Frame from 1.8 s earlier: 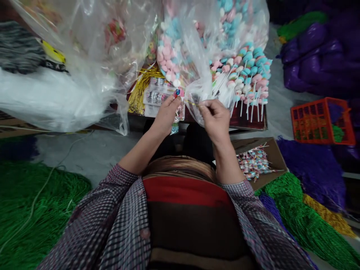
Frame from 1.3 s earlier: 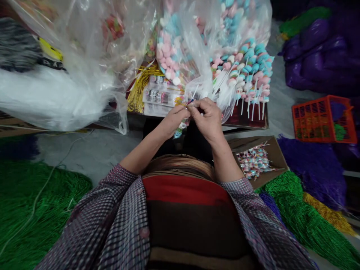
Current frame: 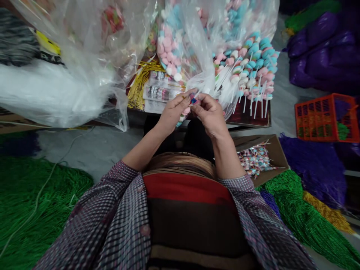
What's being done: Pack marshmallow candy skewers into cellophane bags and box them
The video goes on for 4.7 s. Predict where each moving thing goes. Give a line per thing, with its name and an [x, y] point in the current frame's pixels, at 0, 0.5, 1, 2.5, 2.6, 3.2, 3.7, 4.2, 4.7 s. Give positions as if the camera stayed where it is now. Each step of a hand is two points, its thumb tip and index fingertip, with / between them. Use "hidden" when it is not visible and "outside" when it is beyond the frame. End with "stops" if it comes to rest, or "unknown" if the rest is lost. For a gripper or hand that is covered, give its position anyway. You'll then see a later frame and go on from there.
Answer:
bagged marshmallow skewer: [186, 111] [188, 102] [182, 105] [180, 101] [179, 103] [184, 110] [186, 118] [189, 124] [190, 123]
gold twist tie: hidden hidden hidden hidden hidden [184, 94] [189, 100] stops
left hand: [192, 94]/[196, 92] [193, 94]/[194, 88] [184, 88]/[185, 93] unknown
right hand: [190, 103]/[189, 100] [188, 94]/[186, 95] [183, 96]/[183, 98] [182, 83]/[183, 88] [183, 84]/[183, 88] [184, 88]/[185, 95] [192, 99]/[187, 96] [189, 105]/[185, 105] [192, 99]/[188, 100]

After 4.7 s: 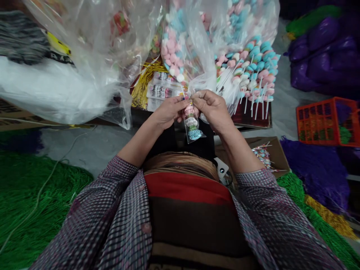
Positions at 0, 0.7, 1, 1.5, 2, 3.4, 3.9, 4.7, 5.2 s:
bagged marshmallow skewer: [192, 121] [184, 121] [186, 122] [199, 84] [192, 122] hidden hidden hidden hidden
left hand: [194, 95]/[188, 105] [192, 101]/[187, 107] [191, 100]/[187, 106] [205, 107]/[212, 104] [193, 77]/[197, 107] [174, 92]/[172, 91] [172, 87]/[170, 91] [176, 88]/[170, 87] [173, 81]/[171, 85]
right hand: [194, 98]/[190, 100] [193, 110]/[187, 107] [192, 107]/[189, 107] [199, 84]/[205, 91] [199, 102]/[199, 108] unknown

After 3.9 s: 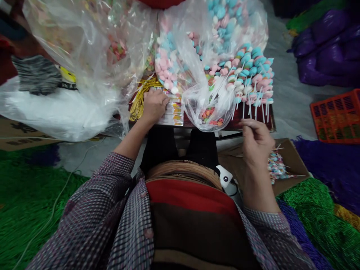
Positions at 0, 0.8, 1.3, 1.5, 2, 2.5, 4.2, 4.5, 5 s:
printed cellophane bag: hidden [169, 105] [170, 103] [176, 110] [189, 112] [195, 113] [184, 105] [182, 104] [185, 111]
pastel marshmallow skewer: hidden hidden hidden hidden hidden hidden [278, 37] [230, 92] [219, 115]
left hand: [168, 100]/[167, 103] [172, 100]/[167, 100] [167, 95]/[167, 98] [176, 108]/[177, 107] [188, 115]/[183, 117] [190, 116]/[182, 123] [174, 92]/[175, 119] [173, 92]/[172, 118] [177, 100]/[175, 122]
right hand: [245, 126]/[241, 123] [200, 119]/[196, 118] [192, 112]/[189, 114] [187, 99]/[183, 110] [198, 110]/[197, 116] [203, 112]/[203, 121] [253, 63]/[252, 68] [254, 105]/[249, 103] [242, 126]/[238, 123]

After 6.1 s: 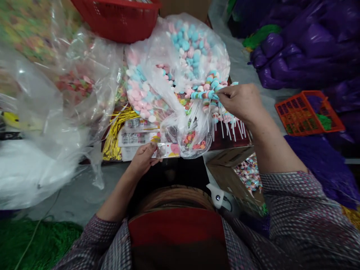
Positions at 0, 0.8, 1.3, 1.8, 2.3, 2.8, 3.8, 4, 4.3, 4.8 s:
printed cellophane bag: [165, 150] [165, 153] [166, 153] [168, 144] [162, 145] [161, 151] [166, 146] [163, 139] [162, 145] [160, 147]
pastel marshmallow skewer: hidden [197, 90] [194, 86] [200, 91] [200, 136] [194, 152] [198, 145] [201, 130] [252, 108] [191, 86]
pink marshmallow: hidden hidden hidden hidden [182, 129] [178, 147] [177, 174] hidden hidden hidden
left hand: [156, 143]/[158, 154] [154, 144]/[158, 158] [154, 144]/[158, 157] [163, 145]/[163, 144] [160, 138]/[156, 144] [161, 143]/[158, 147] [162, 134]/[163, 137] [155, 128]/[158, 131] [158, 133]/[157, 141] [156, 136]/[155, 142]

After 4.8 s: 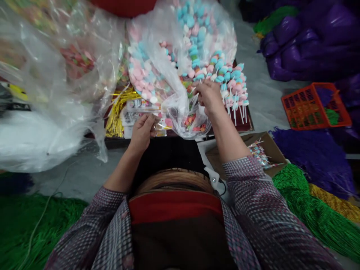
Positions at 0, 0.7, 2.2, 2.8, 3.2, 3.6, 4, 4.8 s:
printed cellophane bag: [160, 123] [157, 125] [227, 166] [213, 161] [221, 159] [230, 149] [203, 124] hidden
pastel marshmallow skewer: [195, 60] [244, 68] [241, 154] [231, 152] [236, 150] [257, 137] [204, 109] [195, 123]
pink marshmallow: hidden hidden hidden hidden hidden hidden [177, 77] [185, 109]
left hand: [157, 111]/[156, 119] [156, 97]/[151, 118] [169, 66]/[169, 64] [157, 65]/[161, 66] [162, 68]/[161, 71] [164, 70]/[162, 70] [178, 77]/[174, 75] [188, 107]/[189, 112]
right hand: [194, 82]/[195, 85] [225, 89]/[221, 97] [233, 162]/[227, 163] [219, 160]/[212, 162] [226, 157]/[221, 159] [241, 145]/[235, 145] [214, 123]/[208, 137] [204, 136]/[198, 141]

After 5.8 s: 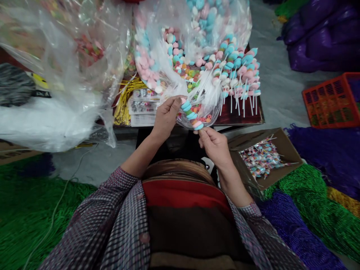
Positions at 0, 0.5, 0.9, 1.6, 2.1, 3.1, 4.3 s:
pastel marshmallow skewer: [192, 116] [193, 115] [193, 116] [199, 111] [201, 113] [197, 113] [192, 109]
pink marshmallow: [183, 100] [181, 99] [181, 99] [180, 92] [180, 67] [189, 95] hidden
left hand: [180, 96]/[187, 98] [184, 97]/[186, 96] [187, 99]/[185, 95] [182, 87]/[186, 90] [187, 62]/[183, 65] [189, 90]/[194, 97] unknown
right hand: [199, 129]/[194, 136] [200, 129]/[195, 135] [200, 129]/[194, 135] [207, 127]/[200, 134] [207, 127]/[199, 133] [203, 126]/[197, 133] [196, 123]/[190, 128]

